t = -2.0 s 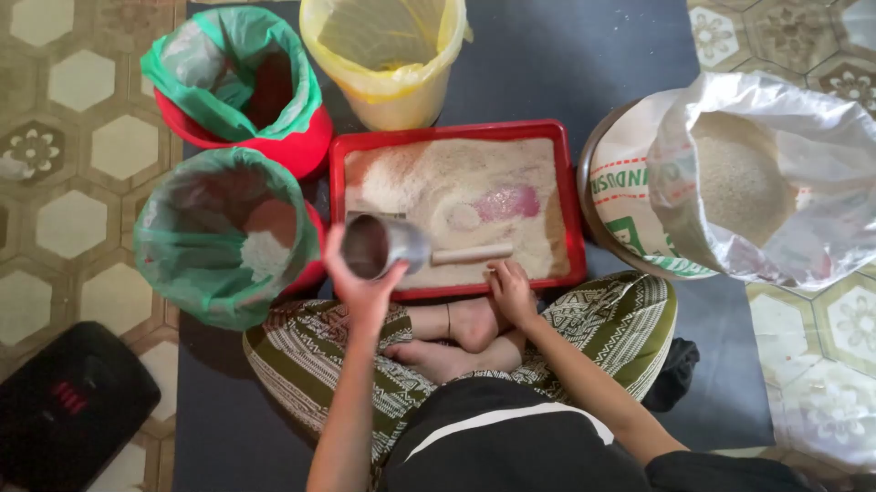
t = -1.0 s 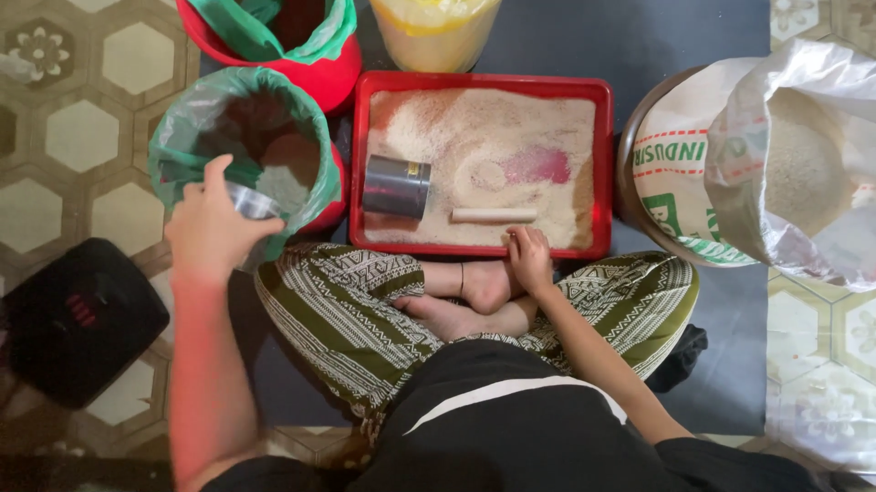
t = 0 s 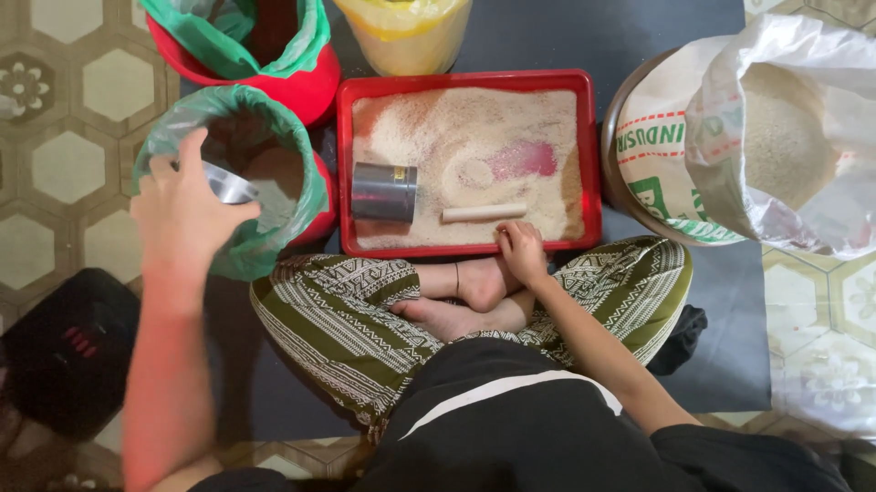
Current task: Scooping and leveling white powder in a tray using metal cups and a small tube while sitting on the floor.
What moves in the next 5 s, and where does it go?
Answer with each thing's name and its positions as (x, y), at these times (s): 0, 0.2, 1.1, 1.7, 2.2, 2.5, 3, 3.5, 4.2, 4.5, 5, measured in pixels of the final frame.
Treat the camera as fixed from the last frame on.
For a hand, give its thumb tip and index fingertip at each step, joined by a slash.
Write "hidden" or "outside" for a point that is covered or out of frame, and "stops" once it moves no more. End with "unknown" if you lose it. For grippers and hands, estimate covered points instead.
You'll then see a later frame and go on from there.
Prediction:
shiny steel cup: (223, 187) (317, 177) (487, 90) (461, 151) (559, 140) (546, 132) (517, 132) (506, 131) (505, 127) (526, 114) (470, 144)
dark gray metal cup with gold label: (385, 193) (385, 193) (383, 179) (381, 178) (394, 145) (424, 127) (432, 130) (437, 130) (441, 129) (409, 160) (391, 170)
left hand: (254, 210)/(200, 133) (344, 207)/(289, 122) (422, 188)/(373, 156) (420, 184)/(377, 155) (429, 165)/(386, 118) (453, 147)/(420, 98) (469, 139)/(423, 101) (473, 137)/(427, 104) (448, 123)/(404, 113) (389, 156)/(371, 160) (377, 175)/(350, 174)
right hand: (498, 235)/(499, 229) (489, 229)/(491, 214) (482, 115)/(482, 114) (463, 183)/(469, 176) (559, 148)/(559, 156) (543, 141)/(544, 154) (520, 140)/(526, 143) (512, 137)/(507, 149) (521, 127)/(512, 137) (511, 140)/(517, 140) (465, 171)/(470, 165)

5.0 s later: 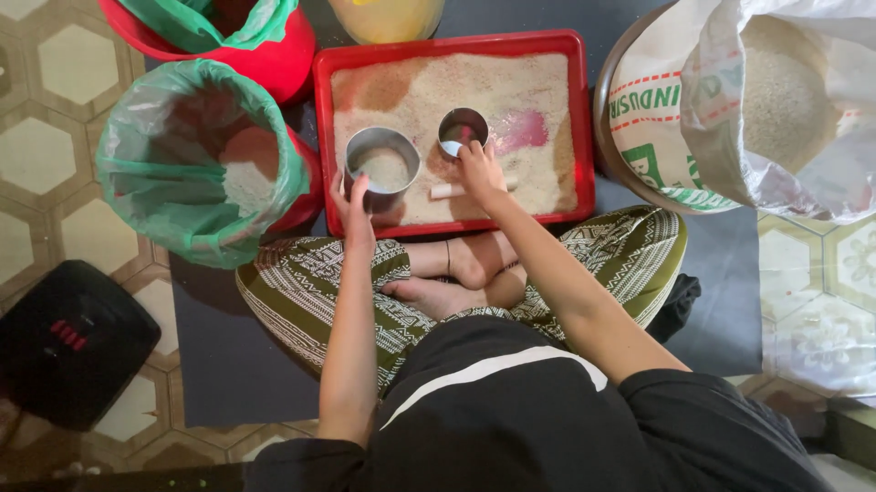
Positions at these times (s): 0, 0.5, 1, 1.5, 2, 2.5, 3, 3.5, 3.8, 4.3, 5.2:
dark gray metal cup with gold label: (381, 165) (419, 108) (429, 65) (379, 173) (377, 177) (379, 175) (379, 176) (384, 184) stops
small white tube: (469, 187) (469, 187) (469, 187) (468, 200) (450, 166) (450, 114) (461, 186) (491, 205) stops
left hand: (366, 171)/(338, 169) (451, 144)/(412, 82) (457, 118)/(458, 64) (417, 183)/(365, 146) (417, 185)/(376, 157) (419, 184)/(376, 157) (420, 180)/(373, 153) (463, 148)/(471, 132) (559, 209)/(556, 151) (493, 174)/(460, 112) (479, 172)/(434, 124)
right hand: (458, 163)/(463, 156) (472, 206)/(473, 191) (474, 205)/(474, 192) (467, 203)/(468, 193) (463, 169)/(455, 154) (461, 122)/(455, 108) (472, 191)/(464, 178) (488, 167)/(485, 145) (546, 139)/(515, 126) (591, 194)/(604, 192) (588, 199)/(598, 202)

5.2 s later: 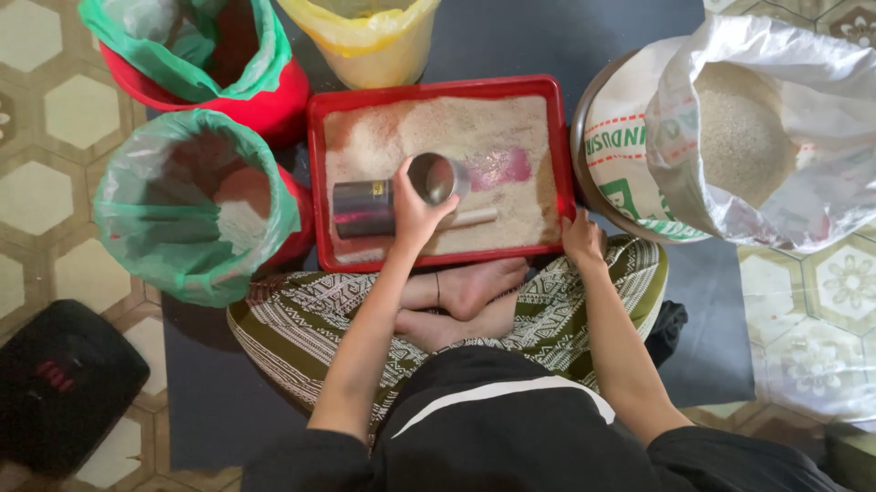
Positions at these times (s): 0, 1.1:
shiny steel cup: (438, 179) (157, 261)
left hand: (457, 197)/(412, 154) (141, 268)/(160, 231)
right hand: (564, 219)/(575, 220) (661, 291)/(663, 294)

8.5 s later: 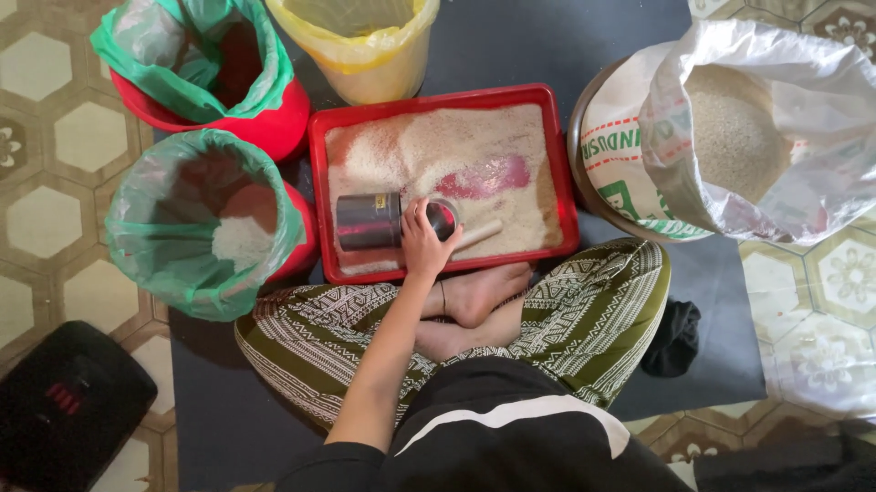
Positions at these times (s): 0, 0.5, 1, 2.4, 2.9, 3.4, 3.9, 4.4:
shiny steel cup: (437, 220) (440, 219) (444, 220) (443, 171) (456, 188) (464, 153) (444, 168) (444, 168)
dark gray metal cup with gold label: (368, 221) (368, 221) (368, 221) (357, 205) (402, 191) (391, 184) (395, 139) (391, 137)
left hand: (463, 225)/(428, 195) (469, 225)/(433, 195) (466, 236)/(437, 194) (400, 220)/(347, 187) (438, 205)/(394, 173) (395, 181)/(359, 179) (431, 176)/(396, 126) (424, 176)/(406, 130)

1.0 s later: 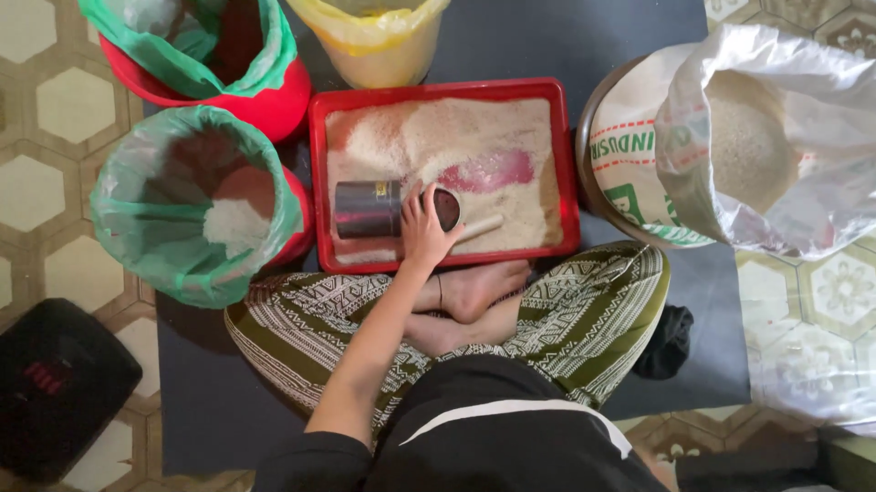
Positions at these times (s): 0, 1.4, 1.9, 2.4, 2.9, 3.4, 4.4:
shiny steel cup: (439, 210) (441, 160) (453, 178) (463, 143) (442, 158) stops
dark gray metal cup with gold label: (368, 209) (352, 190) (398, 179) (387, 171) (393, 124) (389, 122) (361, 190)
small white tube: (469, 230) (469, 230) (469, 230) (469, 230) (469, 230) (469, 230) (453, 191)
left hand: (460, 228)/(433, 184) (395, 208)/(342, 172) (434, 195)/(391, 159) (391, 168)/(354, 164) (428, 165)/(395, 111) (421, 165)/(404, 116) (403, 200)/(359, 172)
right hand: (616, 446)/(612, 430) (457, 176)/(454, 167) (474, 183)/(472, 186) (468, 164)/(464, 160) (444, 217)/(439, 206) (447, 216)/(441, 199) (465, 196)/(460, 183)

